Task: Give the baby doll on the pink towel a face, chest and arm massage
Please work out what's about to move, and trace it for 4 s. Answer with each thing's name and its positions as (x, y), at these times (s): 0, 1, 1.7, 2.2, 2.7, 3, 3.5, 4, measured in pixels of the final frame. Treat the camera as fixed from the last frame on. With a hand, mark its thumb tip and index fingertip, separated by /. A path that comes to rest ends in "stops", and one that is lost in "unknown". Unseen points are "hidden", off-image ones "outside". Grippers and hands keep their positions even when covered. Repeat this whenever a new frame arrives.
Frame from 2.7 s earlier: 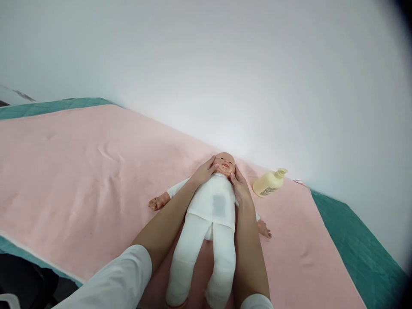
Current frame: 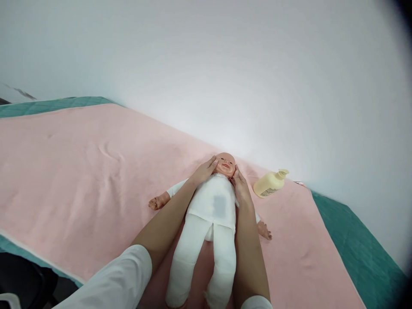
left hand: (218, 159)/(216, 156) (218, 152)/(209, 135) (188, 161)/(185, 142) (184, 181)/(177, 179) (183, 189)/(175, 180) (179, 191)/(175, 173) (177, 182)/(175, 167) (173, 181)/(174, 171)
right hand: (235, 169)/(234, 164) (246, 186)/(255, 177) (254, 221)/(260, 216) unknown

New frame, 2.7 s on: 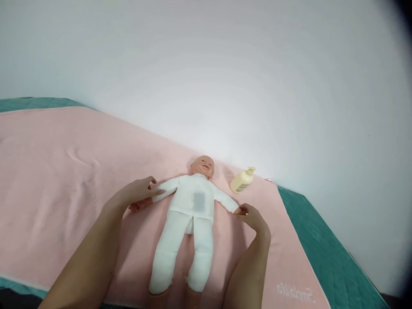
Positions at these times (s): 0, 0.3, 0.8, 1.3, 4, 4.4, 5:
left hand: (164, 190)/(156, 183) (160, 192)/(156, 176) (157, 184)/(155, 170) (154, 184)/(154, 174) (243, 163)/(232, 170) (221, 178)/(225, 174) (194, 158)/(213, 156)
right hand: (237, 216)/(237, 212) (240, 205)/(244, 196) (243, 199)/(247, 192) (241, 208)/(242, 201) (247, 181)/(254, 165) (199, 186)/(215, 163) (169, 211)/(194, 173)

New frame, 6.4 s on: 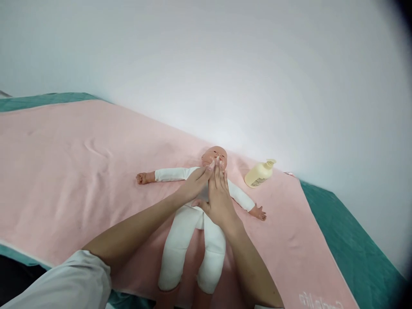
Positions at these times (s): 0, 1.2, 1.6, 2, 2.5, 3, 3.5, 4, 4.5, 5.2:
left hand: (215, 166)/(223, 171) (214, 204)/(216, 213) (210, 208)/(220, 204) (210, 196)/(219, 185) (196, 172)/(198, 164) (198, 170)/(201, 165) (212, 195)/(222, 194) (211, 193)/(217, 180) (198, 175)/(201, 164) (197, 175)/(200, 165)
right hand: (189, 200)/(212, 163) (214, 188)/(213, 173) (219, 187)/(218, 171) (221, 187)/(221, 170) (195, 218)/(200, 184) (202, 200)/(208, 176) (214, 191)/(226, 174) (212, 196)/(222, 173) (186, 227)/(194, 187) (206, 193)/(215, 174)

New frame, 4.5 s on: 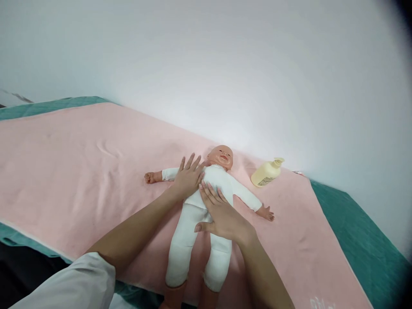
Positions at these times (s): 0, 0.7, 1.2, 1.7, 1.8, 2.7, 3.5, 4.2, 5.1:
left hand: (204, 173)/(206, 162) (202, 173)/(205, 164) (217, 196)/(228, 190) (216, 194)/(223, 183) (215, 191)/(221, 178) (204, 176)/(207, 167) (215, 197)/(225, 197) (213, 185)/(221, 177) (198, 172)/(204, 164)
right hand: (192, 224)/(200, 186) (211, 191)/(221, 172) (221, 187)/(228, 173) (222, 186)/(226, 172) (220, 187)/(225, 173) (207, 195)/(211, 176) (223, 187)/(227, 174) (218, 195)/(226, 175) (215, 189)/(224, 173)

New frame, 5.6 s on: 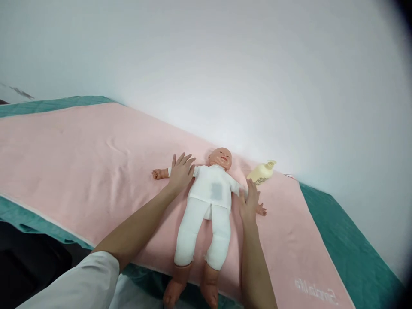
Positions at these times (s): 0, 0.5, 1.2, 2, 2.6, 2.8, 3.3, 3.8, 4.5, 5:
left hand: (192, 166)/(195, 160) (166, 164)/(159, 152) (168, 173)/(156, 169) (210, 193)/(217, 189) (210, 195)/(219, 192) (208, 193)/(216, 191) (180, 163)/(173, 153) (168, 166)/(157, 162) (174, 163)/(170, 154) (202, 192)/(204, 183)
right hand: (243, 189)/(247, 179) (263, 207)/(261, 208) (265, 203)/(264, 203) (226, 201)/(223, 191) (221, 203)/(220, 191) (224, 202)/(224, 192) (263, 193)/(273, 189) (260, 196)/(258, 202) (253, 194)/(267, 187) (226, 203)/(227, 193)

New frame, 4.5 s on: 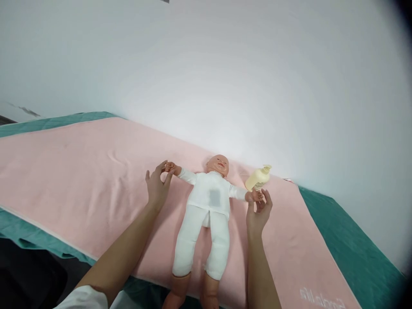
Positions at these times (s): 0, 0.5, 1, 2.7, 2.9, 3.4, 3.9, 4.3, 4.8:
left hand: (172, 171)/(168, 163) (200, 198)/(201, 189) (202, 208)/(205, 198) unknown
right hand: (251, 198)/(264, 191) (224, 209)/(224, 198) (219, 212)/(218, 205) (259, 201)/(267, 200) (262, 198)/(270, 195) (233, 206)/(233, 198) (223, 211)/(218, 202) (235, 206)/(237, 197) (261, 198)/(266, 195)

